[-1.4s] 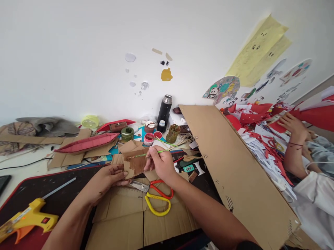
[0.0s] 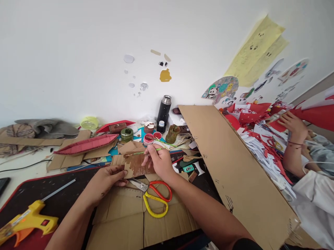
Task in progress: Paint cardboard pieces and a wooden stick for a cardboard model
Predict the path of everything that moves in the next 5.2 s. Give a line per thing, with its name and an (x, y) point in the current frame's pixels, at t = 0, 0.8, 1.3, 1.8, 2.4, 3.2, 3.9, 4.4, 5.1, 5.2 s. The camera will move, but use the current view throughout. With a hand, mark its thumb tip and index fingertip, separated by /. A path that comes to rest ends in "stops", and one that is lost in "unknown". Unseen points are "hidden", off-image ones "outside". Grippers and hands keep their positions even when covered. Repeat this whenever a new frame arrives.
brown-painted cardboard piece: (137, 165) (137, 161) (139, 157) stops
thin green paintbrush: (150, 151) (153, 155) (154, 156) (150, 155) (157, 153) (168, 149) (159, 153) (165, 156) (178, 150) (171, 155)
right hand: (147, 143)/(144, 154) (151, 146)/(149, 158) (150, 146)/(148, 158) (150, 146)/(148, 157) (155, 145)/(153, 157) (164, 142)/(161, 152) (158, 145)/(155, 156) (163, 149)/(160, 160) (175, 144)/(171, 154) (171, 147)/(167, 157)

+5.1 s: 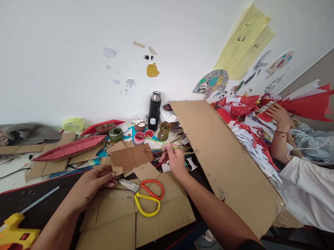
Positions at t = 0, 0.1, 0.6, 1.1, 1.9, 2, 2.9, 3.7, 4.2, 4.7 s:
thin green paintbrush: (169, 148) (163, 154) (166, 158) (167, 160) (170, 156) (168, 158) (160, 153) (157, 146) (146, 150) (159, 154)
right hand: (165, 142)/(163, 152) (161, 145)/(159, 155) (162, 150)/(159, 161) (165, 152)/(161, 163) (170, 148)/(167, 159) (163, 151)/(160, 162) (154, 147)/(153, 157) (151, 141)/(150, 150) (141, 143)/(140, 153) (157, 146)/(155, 157)

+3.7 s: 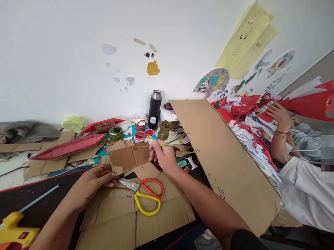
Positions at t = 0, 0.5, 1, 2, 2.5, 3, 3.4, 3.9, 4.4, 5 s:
brown-painted cardboard piece: (130, 158) (129, 159) (130, 159) (131, 162) (132, 166) (124, 160) (115, 152) (115, 155) stops
thin green paintbrush: (158, 145) (146, 149) (159, 153) (163, 155) (164, 155) (160, 156) (160, 159) (154, 161) (155, 161) (151, 161)
left hand: (121, 174)/(117, 173) (121, 174)/(117, 173) (124, 178)/(119, 176) (115, 157)/(111, 163) (119, 165)/(113, 170) (115, 172)/(109, 173) (108, 169)/(105, 171) stops
right hand: (152, 140)/(150, 149) (141, 142)/(140, 152) (157, 145)/(155, 156) (160, 147)/(157, 158) (161, 147)/(159, 159) (157, 150)/(152, 162) (154, 152)/(151, 163) (148, 155)/(144, 166) (148, 157)/(144, 168) (145, 156)/(142, 167)

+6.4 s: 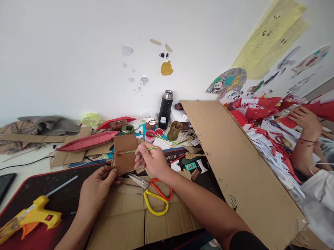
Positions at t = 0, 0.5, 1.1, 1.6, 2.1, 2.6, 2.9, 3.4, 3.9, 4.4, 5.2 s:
thin green paintbrush: (145, 149) (149, 158) (155, 137) (156, 138) (163, 149) (161, 135) (149, 136) (160, 137) (149, 141) (165, 154) (168, 154)
right hand: (137, 144)/(136, 154) (143, 150)/(142, 162) (147, 131)/(145, 141) (150, 131)/(149, 141) (160, 140)/(158, 151) (154, 128)/(152, 139) (142, 131)/(140, 141) (153, 130)/(152, 141) (144, 134)/(143, 145) (161, 145)/(160, 156) (164, 146)/(162, 157)

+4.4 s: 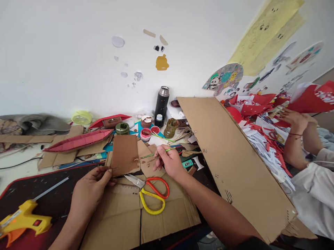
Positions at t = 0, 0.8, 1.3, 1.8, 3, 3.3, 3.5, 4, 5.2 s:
thin green paintbrush: (161, 152) (163, 153) (162, 148) (168, 157) (159, 159) (161, 156) (161, 154) (163, 155) (166, 155)
right hand: (157, 143)/(156, 155) (160, 145)/(158, 156) (158, 141)/(156, 152) (161, 150)/(159, 162) (153, 152)/(152, 164) (155, 148)/(153, 160) (158, 145)/(156, 156) (157, 147)/(155, 159) (161, 147)/(159, 158)

